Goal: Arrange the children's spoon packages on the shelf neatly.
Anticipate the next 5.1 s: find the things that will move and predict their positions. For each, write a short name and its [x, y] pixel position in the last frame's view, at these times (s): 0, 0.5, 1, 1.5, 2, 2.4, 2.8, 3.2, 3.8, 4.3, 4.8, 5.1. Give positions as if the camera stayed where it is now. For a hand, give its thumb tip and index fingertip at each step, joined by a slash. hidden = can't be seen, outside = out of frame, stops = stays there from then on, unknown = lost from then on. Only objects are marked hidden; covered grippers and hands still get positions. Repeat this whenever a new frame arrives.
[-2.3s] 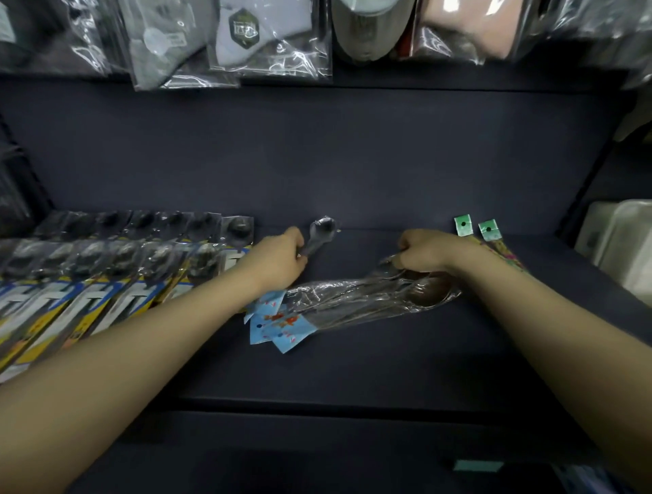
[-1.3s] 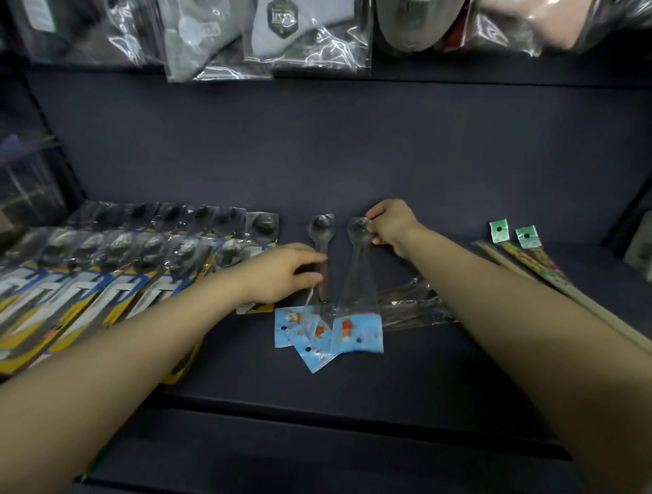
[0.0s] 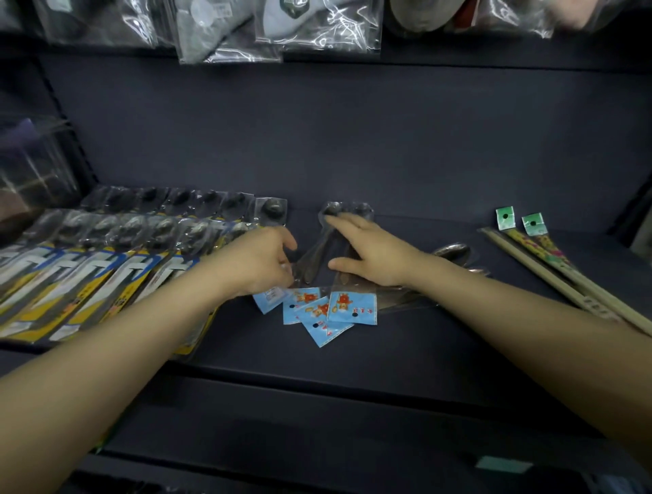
small spoon in clear bag with blue label: [308, 260] [322, 259] [327, 253] [323, 269] [331, 262] [325, 247] [324, 237] [329, 240] [325, 233] stops
small spoon in clear bag with blue label: [354, 273] [355, 279] [358, 261] [366, 281] [366, 281] [366, 281] [366, 281] [355, 273] [365, 268] [349, 249] [357, 250] [361, 236]
left hand: [293, 275]/[298, 246] [289, 289]/[316, 284] [318, 293]/[329, 284] [314, 276]/[301, 244] [334, 244]/[317, 239] [329, 237]/[333, 220] [319, 245]/[312, 236] [313, 275]/[318, 267] [356, 252]/[345, 238] [347, 238]/[357, 229] [342, 251]/[343, 242] [341, 280]/[347, 245]
right hand: [326, 262]/[323, 218] [336, 262]/[312, 261] [359, 296]/[357, 294] [340, 260]/[302, 259] [326, 243]/[319, 238] [338, 215]/[338, 219] [336, 235]/[333, 226] [375, 274]/[343, 269] [357, 257]/[351, 252] [353, 222]/[340, 230] [344, 255]/[348, 242] [365, 273]/[371, 273]

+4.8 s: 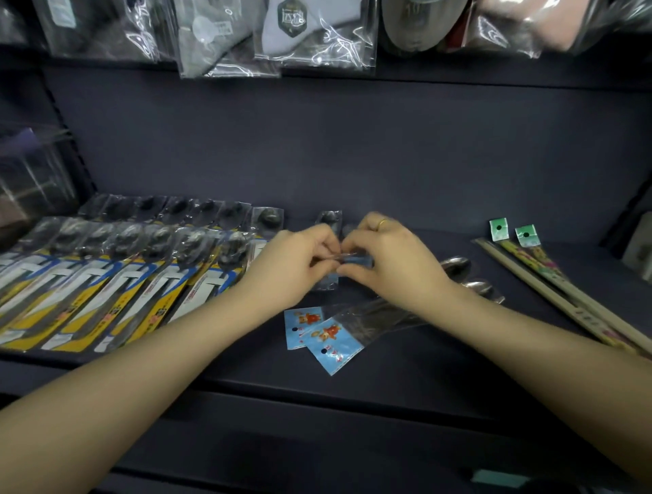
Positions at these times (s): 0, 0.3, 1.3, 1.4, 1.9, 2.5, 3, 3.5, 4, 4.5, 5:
small spoon in clear bag with blue label: [351, 260] [356, 246] [346, 250] stops
larger spoon in clear bag with blue label: [385, 316] [385, 316] [379, 352] [378, 348] [391, 367] [437, 325] [360, 336] [285, 315] [267, 325] stops
larger spoon in clear bag with blue label: [375, 300] [375, 300] [350, 345] [433, 350] [433, 350] [433, 350] [433, 350] [369, 358] [337, 433] [355, 457] [392, 405]
left hand: [336, 261]/[338, 252] [336, 290]/[342, 254] [342, 319]/[353, 312] [365, 326]/[364, 326] [397, 333]/[410, 329] [418, 308]/[421, 296] [321, 345]/[315, 349] [261, 348]/[273, 344] [333, 453]/[346, 415] [334, 396]/[351, 358] [419, 347]/[438, 339]
right hand: [339, 265]/[343, 252] [360, 283]/[366, 283] [391, 326]/[378, 318] [397, 321]/[386, 318] [435, 313]/[409, 315] [418, 312]/[419, 300] [388, 328]/[361, 276] [388, 329]/[361, 320] [414, 374]/[393, 353] [395, 416]/[388, 419] [428, 427]/[429, 374]

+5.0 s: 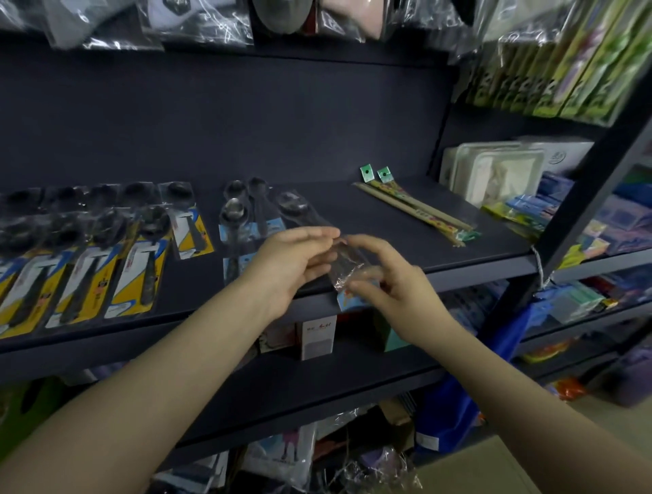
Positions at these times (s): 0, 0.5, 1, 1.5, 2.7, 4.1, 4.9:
larger spoon in clear bag with blue label: [326, 244] [301, 198] [274, 233] [273, 242] [287, 246] stops
left hand: [333, 239]/[342, 232] [291, 206]/[308, 194] [263, 291]/[264, 259] [250, 281]/[265, 273] [232, 235]/[223, 214] [150, 300]/[166, 245] outside/[22, 250]
right hand: [348, 277]/[341, 239] [313, 216]/[302, 214] [280, 281]/[270, 261] [278, 276]/[265, 241] [206, 187]/[212, 194] [207, 185]/[206, 193] [88, 205]/[98, 203]

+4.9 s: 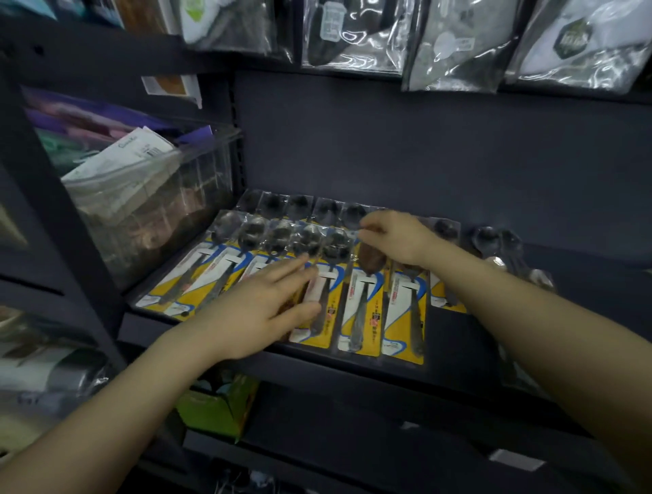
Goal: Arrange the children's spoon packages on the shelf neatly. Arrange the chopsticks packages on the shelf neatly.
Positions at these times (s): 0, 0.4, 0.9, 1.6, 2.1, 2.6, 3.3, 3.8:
left hand: [317, 309]/[322, 262] [271, 324]/[297, 269] [489, 324]/[484, 297] outside outside outside outside outside
right hand: [361, 227]/[362, 225] [367, 233]/[367, 230] [524, 283]/[522, 283] outside outside outside outside outside

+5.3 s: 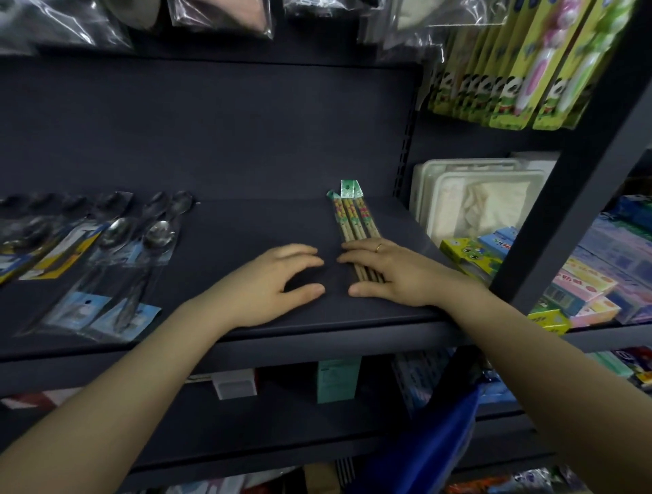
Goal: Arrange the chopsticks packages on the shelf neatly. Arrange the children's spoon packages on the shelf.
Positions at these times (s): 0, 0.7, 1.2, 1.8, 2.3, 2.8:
larger spoon in clear bag with blue label: [92, 277] [92, 277] [58, 275] [7, 276] [7, 276] [44, 281]
larger spoon in clear bag with blue label: [141, 280] [141, 280] [130, 278] [134, 274] [120, 274] [129, 268]
left hand: [327, 288]/[330, 258] [68, 330]/[99, 284] [29, 350]/[103, 286] [41, 365]/[120, 306] [29, 359]/[92, 283] [56, 318]/[90, 295]
right hand: [347, 289]/[335, 256] [130, 331]/[122, 300] [117, 337]/[149, 311] [144, 314]/[148, 312] [101, 314]/[129, 282] [109, 315]/[117, 301]

